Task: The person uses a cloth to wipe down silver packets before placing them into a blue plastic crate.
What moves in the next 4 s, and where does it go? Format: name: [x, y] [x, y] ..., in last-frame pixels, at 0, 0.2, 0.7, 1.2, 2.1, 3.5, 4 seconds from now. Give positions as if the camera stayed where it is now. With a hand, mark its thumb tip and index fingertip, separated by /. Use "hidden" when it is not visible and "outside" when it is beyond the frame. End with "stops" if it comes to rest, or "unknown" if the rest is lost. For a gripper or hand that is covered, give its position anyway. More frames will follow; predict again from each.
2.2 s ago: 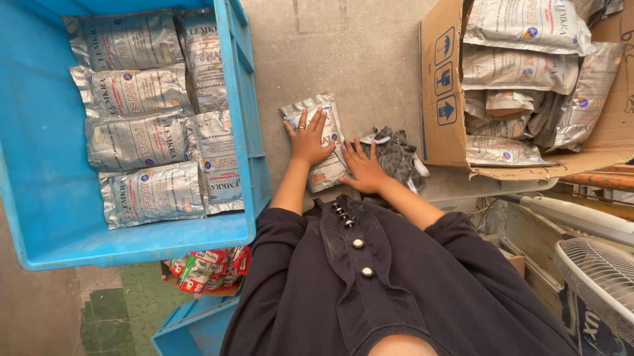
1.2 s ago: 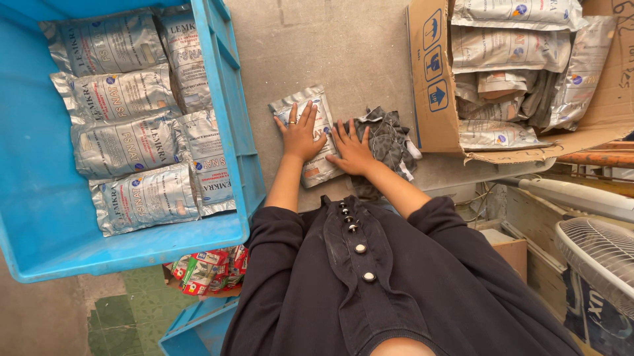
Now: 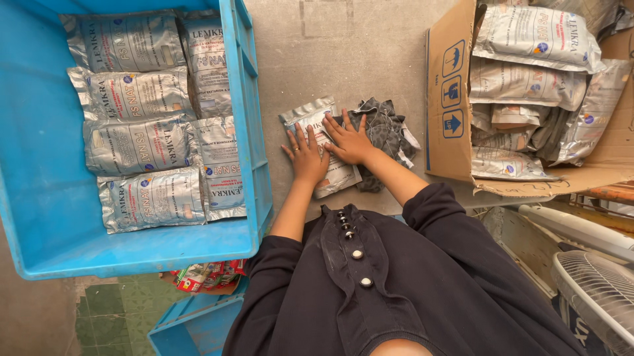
dark gray cloth: [378, 138] [375, 130] [372, 117] [383, 117] [390, 143] [389, 125] [388, 125]
left hand: [333, 148]/[311, 121] [333, 149]/[312, 121] [334, 147]/[310, 121] [356, 168]/[309, 122] [354, 168]/[341, 130] stops
right hand: [315, 149]/[314, 119] [312, 135]/[313, 107] [307, 113]/[312, 90] [317, 117]/[324, 90] [348, 186]/[347, 162] [342, 148]/[344, 129] [342, 154]/[345, 135]

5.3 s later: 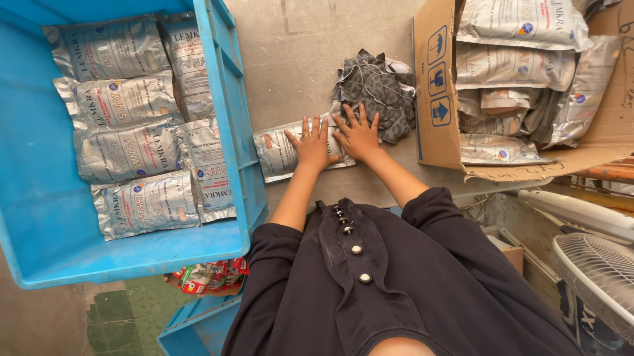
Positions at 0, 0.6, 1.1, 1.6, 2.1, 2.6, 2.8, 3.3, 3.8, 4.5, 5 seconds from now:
silver foil packet: [303, 146] [305, 149] [304, 148] [303, 149] [303, 146] [305, 147] [309, 146] [314, 155] [307, 158] stops
dark gray cloth: [374, 97] [375, 96] [373, 90] [368, 82] [371, 93] [376, 190] [378, 185] [380, 149] [350, 135] [359, 139] [359, 131]
left hand: [346, 162]/[328, 121] [348, 164]/[328, 120] [351, 165]/[329, 118] [349, 166]/[329, 119] [346, 166]/[327, 120] [336, 174]/[322, 122] [342, 168]/[318, 120] [343, 169]/[313, 127] [320, 169]/[312, 128] [333, 164]/[312, 126] [339, 164]/[312, 129]
right hand: [329, 135]/[329, 117] [330, 137]/[331, 122] [326, 132]/[326, 120] [322, 123]/[319, 118] [361, 139]/[354, 131] [386, 206]/[383, 204] [383, 158]/[383, 153] [408, 115]/[411, 107] [311, 134]/[313, 107] [320, 146]/[313, 120] [316, 137]/[311, 109]

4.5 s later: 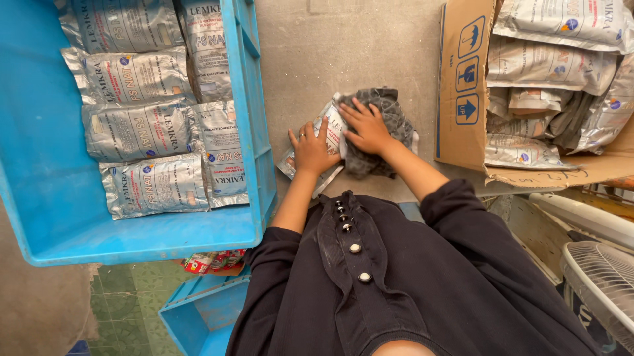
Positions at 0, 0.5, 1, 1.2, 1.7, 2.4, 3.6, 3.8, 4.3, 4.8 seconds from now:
dark gray cloth: [376, 132] [378, 123] [381, 127] [402, 150] [403, 154] [376, 164] [380, 160] [357, 166] [357, 159] [354, 158]
left hand: [347, 156]/[328, 114] [354, 156]/[328, 117] [354, 157]/[328, 117] [353, 160]/[330, 121] [354, 159]/[328, 119] [344, 183]/[307, 137] [338, 184]/[290, 146] [329, 183]/[292, 141] [321, 181]/[290, 138] [324, 180]/[292, 137]
right hand: [336, 136]/[330, 109] [332, 127]/[329, 96] [338, 129]/[332, 104] [361, 153]/[355, 128] [361, 156]/[358, 129] [329, 172]/[321, 150] [352, 138]/[334, 122] [328, 157]/[305, 144] [309, 164]/[299, 148] [306, 163]/[295, 144]

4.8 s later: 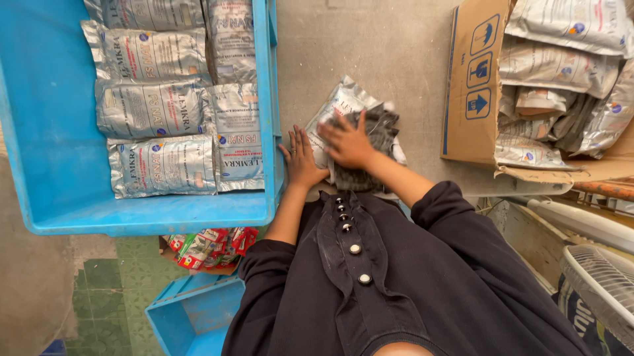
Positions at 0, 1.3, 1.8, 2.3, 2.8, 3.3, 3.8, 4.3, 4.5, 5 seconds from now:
dark gray cloth: [365, 147] [378, 141] [392, 155] [387, 162] [389, 165] [389, 174] [390, 173] [392, 170] [393, 166] [390, 151]
left hand: [333, 170]/[304, 124] [345, 172]/[309, 127] [345, 172]/[308, 126] [347, 177]/[309, 127] [346, 186]/[311, 127] [344, 189]/[314, 128] [347, 187]/[314, 127] [349, 185]/[314, 127] [349, 185]/[315, 127] [353, 182]/[315, 124]
right hand: [317, 150]/[307, 131] [329, 141]/[324, 113] [346, 143]/[353, 112] [340, 160]/[342, 127] [338, 185]/[329, 157] [338, 187]/[332, 162] [340, 192]/[328, 174] [343, 184]/[336, 156] [342, 178]/[336, 150] [354, 128]/[368, 102]

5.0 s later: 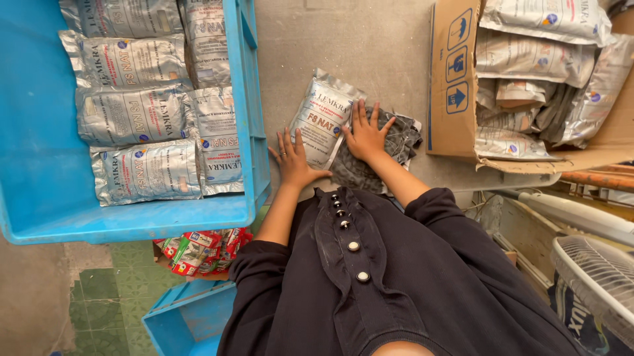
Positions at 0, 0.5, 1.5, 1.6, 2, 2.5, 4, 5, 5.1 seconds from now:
dark gray cloth: [375, 149] [379, 148] [384, 155] [383, 156] [382, 157] [372, 152] [356, 132] [349, 100] [347, 103]
left hand: [340, 181]/[298, 125] [341, 175]/[299, 123] [344, 174]/[299, 122] [344, 175]/[299, 122] [342, 174]/[299, 123] [341, 174]/[300, 122] [336, 168]/[297, 121] [340, 163]/[296, 119] [340, 161]/[296, 117]
right hand: [338, 128]/[351, 102] [343, 124]/[351, 102] [334, 173]/[324, 152] [333, 166]/[330, 140] [331, 182]/[321, 161] [320, 172]/[311, 142] [303, 161]/[293, 127] [288, 98]/[291, 79] [286, 107]/[287, 87]

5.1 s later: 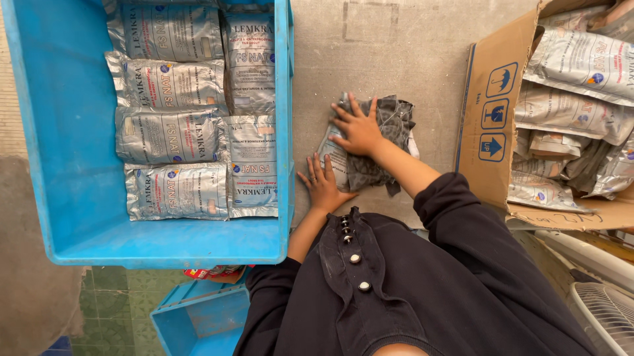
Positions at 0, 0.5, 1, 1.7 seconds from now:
dark gray cloth: [380, 140] [380, 148] [392, 149] [381, 164]
right hand: [320, 140]/[321, 119] [323, 153]/[322, 127] [336, 146]/[342, 111] [326, 176]/[322, 144]

